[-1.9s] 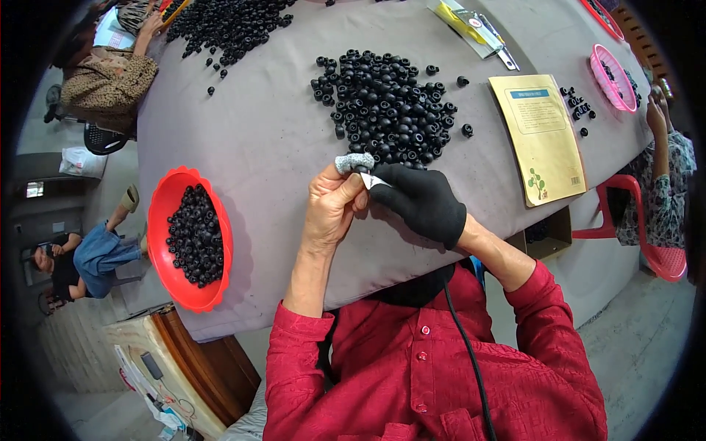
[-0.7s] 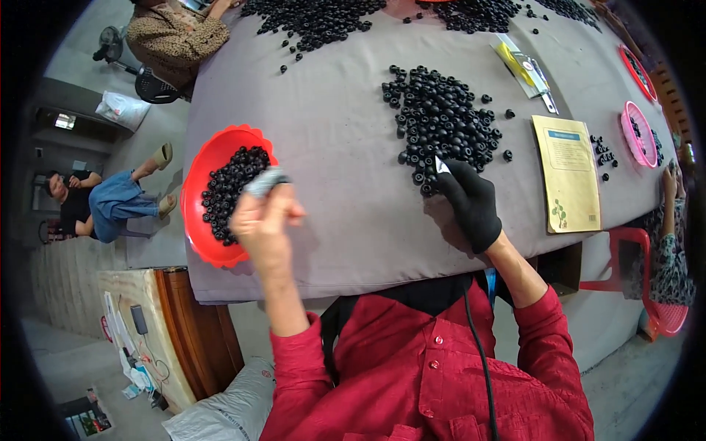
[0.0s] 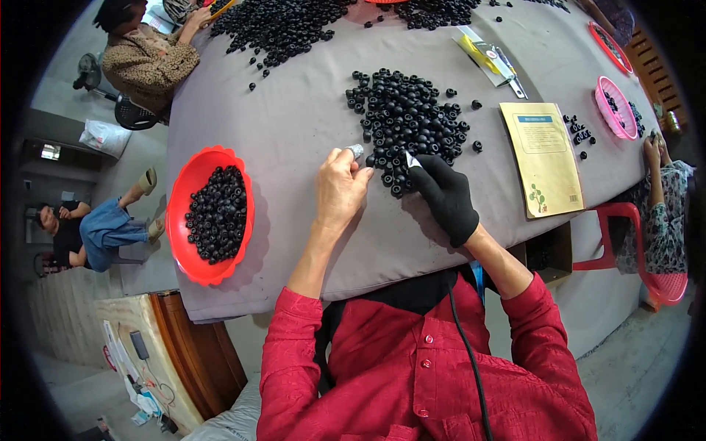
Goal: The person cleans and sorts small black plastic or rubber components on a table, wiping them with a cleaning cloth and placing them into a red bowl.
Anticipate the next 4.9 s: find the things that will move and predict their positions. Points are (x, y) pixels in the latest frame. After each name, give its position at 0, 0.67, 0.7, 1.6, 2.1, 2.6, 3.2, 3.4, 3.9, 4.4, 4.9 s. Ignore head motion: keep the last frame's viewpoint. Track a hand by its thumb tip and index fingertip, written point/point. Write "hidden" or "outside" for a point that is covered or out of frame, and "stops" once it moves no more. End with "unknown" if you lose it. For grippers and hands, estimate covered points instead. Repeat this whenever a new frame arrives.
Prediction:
small blade with white wrapped handle: (413, 161) (412, 166) (414, 165) (400, 177) (395, 179) (394, 177) (393, 179) (393, 179) (392, 180) (394, 179) (409, 162)
small black rubber cap: (370, 161) (390, 168) (394, 170) (378, 165) (383, 168) (382, 169) (382, 172) (382, 173) (381, 175) (383, 174) (387, 172)
left hand: (369, 172)/(359, 164) (389, 173)/(390, 158) (392, 176)/(394, 161) (375, 167)/(379, 156) (382, 171)/(388, 161) (381, 170)/(387, 161) (382, 174)/(390, 166) stops
right hand: (413, 177)/(410, 165) (406, 181)/(404, 166) (406, 181)/(405, 164) (400, 189)/(396, 172) (397, 190)/(390, 179) (398, 189)/(390, 171) (397, 188)/(387, 171) (397, 187)/(386, 172) (397, 190)/(387, 176) (395, 185)/(389, 175) (404, 172)/(403, 165)

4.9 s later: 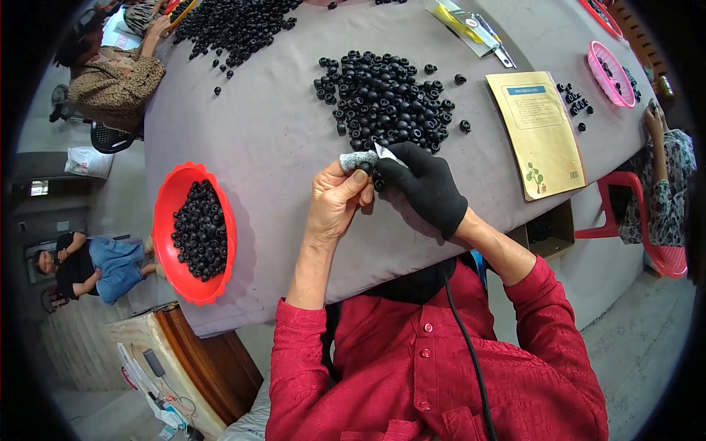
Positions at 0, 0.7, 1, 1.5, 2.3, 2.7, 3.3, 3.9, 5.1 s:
small blade with white wrapped handle: (387, 154) (410, 144) (409, 144) (411, 146) (401, 160) (398, 160) (384, 171) (376, 175) (373, 176)
small black rubber cap: (365, 168) (231, 219) hidden hidden hidden hidden hidden hidden hidden
small black rubber cap: hidden hidden hidden (380, 183) (375, 171) (371, 174) (366, 168) (360, 167) (358, 169)
left hand: (362, 170)/(371, 160) (234, 223)/(225, 208) (215, 218)/(213, 226) (386, 190)/(369, 187) (370, 169)/(380, 165) (375, 179)/(380, 168) (367, 173)/(370, 164) (357, 169)/(363, 162) (355, 171)/(363, 161)
right hand: (382, 167)/(382, 158) (401, 176)/(390, 158) (393, 170)/(395, 157) (401, 173)/(393, 158) (386, 180)/(382, 163) (386, 171)/(386, 160) (382, 186)/(373, 173) (380, 189)/(370, 175) (376, 188)/(367, 170)

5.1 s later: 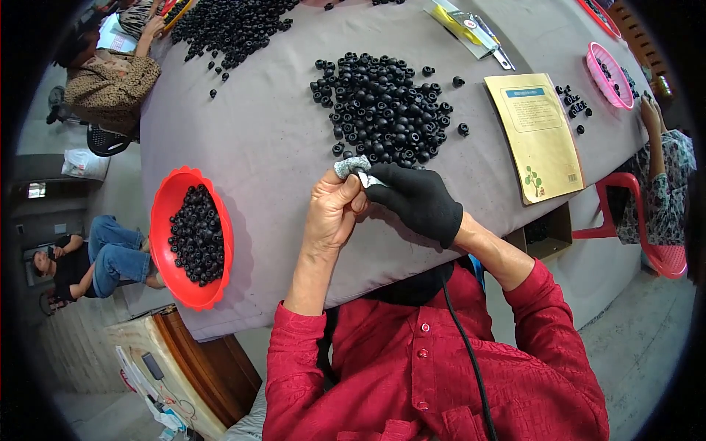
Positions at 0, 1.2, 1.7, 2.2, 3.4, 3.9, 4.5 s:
small blade with white wrapped handle: (371, 180) (371, 183) (379, 170) (379, 169) (400, 144) (395, 144) (382, 161)
small black rubber cap: (356, 172) (357, 175) (360, 174) (208, 228) hidden hidden hidden
small black rubber cap: hidden hidden hidden hidden hidden (376, 162) (361, 152)
left hand: (352, 175)/(360, 164) (354, 176)/(362, 166) (357, 177)/(363, 168) (211, 231)/(202, 221) (367, 178)/(355, 169) (368, 169)/(365, 159) (361, 155)/(365, 146)
right hand: (374, 191)/(365, 173) (376, 193)/(366, 178) (381, 182)/(377, 172) (379, 184)/(377, 168) (398, 164)/(394, 151) (396, 161)/(389, 150) (388, 171)/(382, 163)

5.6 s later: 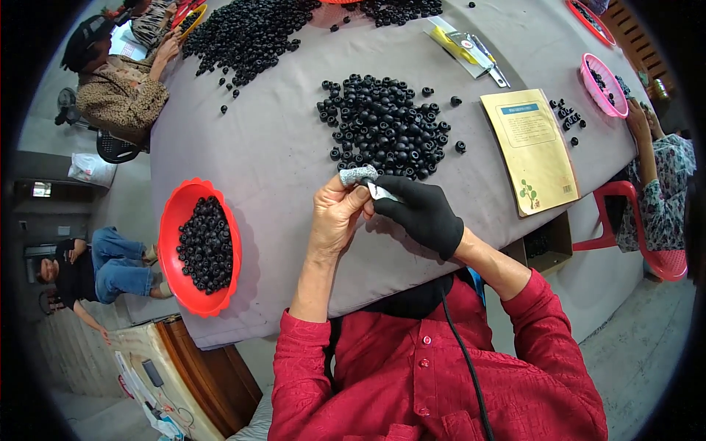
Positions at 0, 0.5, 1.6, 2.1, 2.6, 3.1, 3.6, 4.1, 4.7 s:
small blade with white wrapped handle: (379, 192) (379, 192) (376, 194) (377, 195) (383, 186) (394, 166) (413, 149) (410, 153) (379, 197)
small black rubber cap: (365, 183) (365, 183) (365, 189) (364, 186) (366, 185) (212, 238) hidden hidden hidden
small black rubber cap: hidden hidden hidden hidden hidden hidden (395, 198) (401, 194) (364, 186)
left hand: (365, 187)/(370, 172) (364, 185)/(369, 173) (369, 190)/(375, 179) (364, 189)/(370, 178) (362, 188)/(369, 178) (215, 239)/(208, 227) (363, 211)/(361, 201) (396, 202)/(393, 190) (365, 189)/(367, 178)
right hand: (381, 202)/(375, 193) (382, 206)/(372, 191) (382, 205)/(372, 186) (381, 203)/(370, 187) (385, 194)/(378, 184) (393, 185)/(389, 177) (413, 180)/(405, 159) (412, 190)/(402, 162) (380, 218)/(370, 196)

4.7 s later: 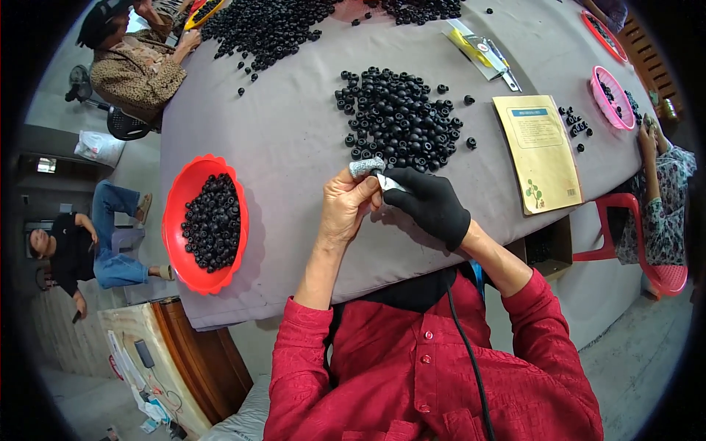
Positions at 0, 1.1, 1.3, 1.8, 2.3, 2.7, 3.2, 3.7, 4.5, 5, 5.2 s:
small blade with white wrapped handle: (389, 183) (383, 183) (383, 184) (382, 185) (383, 186) (383, 188) (389, 179) (402, 161) (431, 119) (391, 114) (376, 124)
left hand: (375, 176)/(378, 166) (369, 178)/(376, 170) (369, 180)/(376, 172) (371, 182)/(378, 173) (374, 183)/(381, 173) (370, 181)/(377, 171) (371, 180)/(380, 176) (292, 204)/(291, 192) (348, 165)/(346, 151) (362, 163)/(358, 147) (363, 165)/(358, 148)
right hand: (389, 204)/(380, 182) (390, 195)/(381, 176) (389, 196)/(380, 177) (389, 199)/(380, 178) (388, 197)/(380, 181) (389, 197)/(382, 187) (394, 189)/(389, 180) (402, 179)/(400, 166) (426, 133)/(426, 126) (389, 124)/(398, 110) (375, 135)/(382, 121)

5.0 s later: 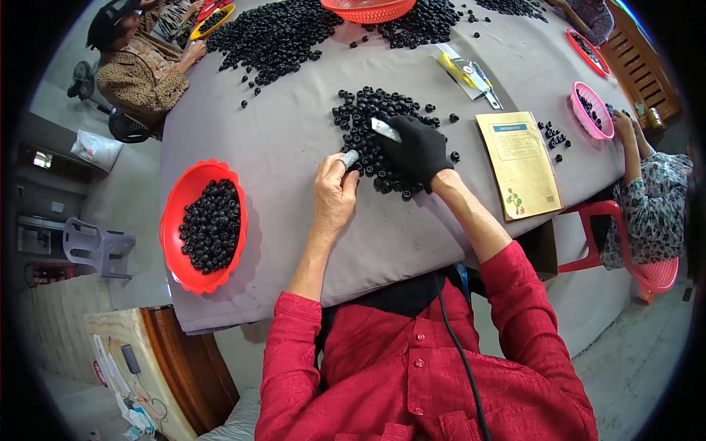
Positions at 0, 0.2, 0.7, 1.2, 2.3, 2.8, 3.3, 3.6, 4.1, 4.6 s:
small blade with white wrapped handle: (385, 130) (371, 139) (392, 145) (412, 177) (375, 140) (360, 164) (376, 176) (398, 202) (382, 209) (382, 206)
small black rubber cap: hidden hidden hidden (372, 203) (349, 159) (346, 159) (359, 171) (377, 195) (372, 201) (371, 200)
left hand: (357, 175)/(353, 159) (357, 176)/(354, 160) (340, 195)/(338, 186) (374, 211)/(365, 202) (349, 162)/(348, 150) (348, 164)/(349, 154) (360, 176)/(364, 163) (375, 199)/(381, 189) (369, 203)/(376, 194) (369, 204)/(374, 196)
right hand: (382, 139)/(392, 127) (370, 148)/(377, 136) (381, 155)/(387, 143) (400, 182)/(400, 176) (371, 148)/(370, 135) (363, 169)/(351, 158) (378, 183)/(366, 167) (398, 211)/(388, 199) (387, 221)/(377, 201) (387, 229)/(377, 198)

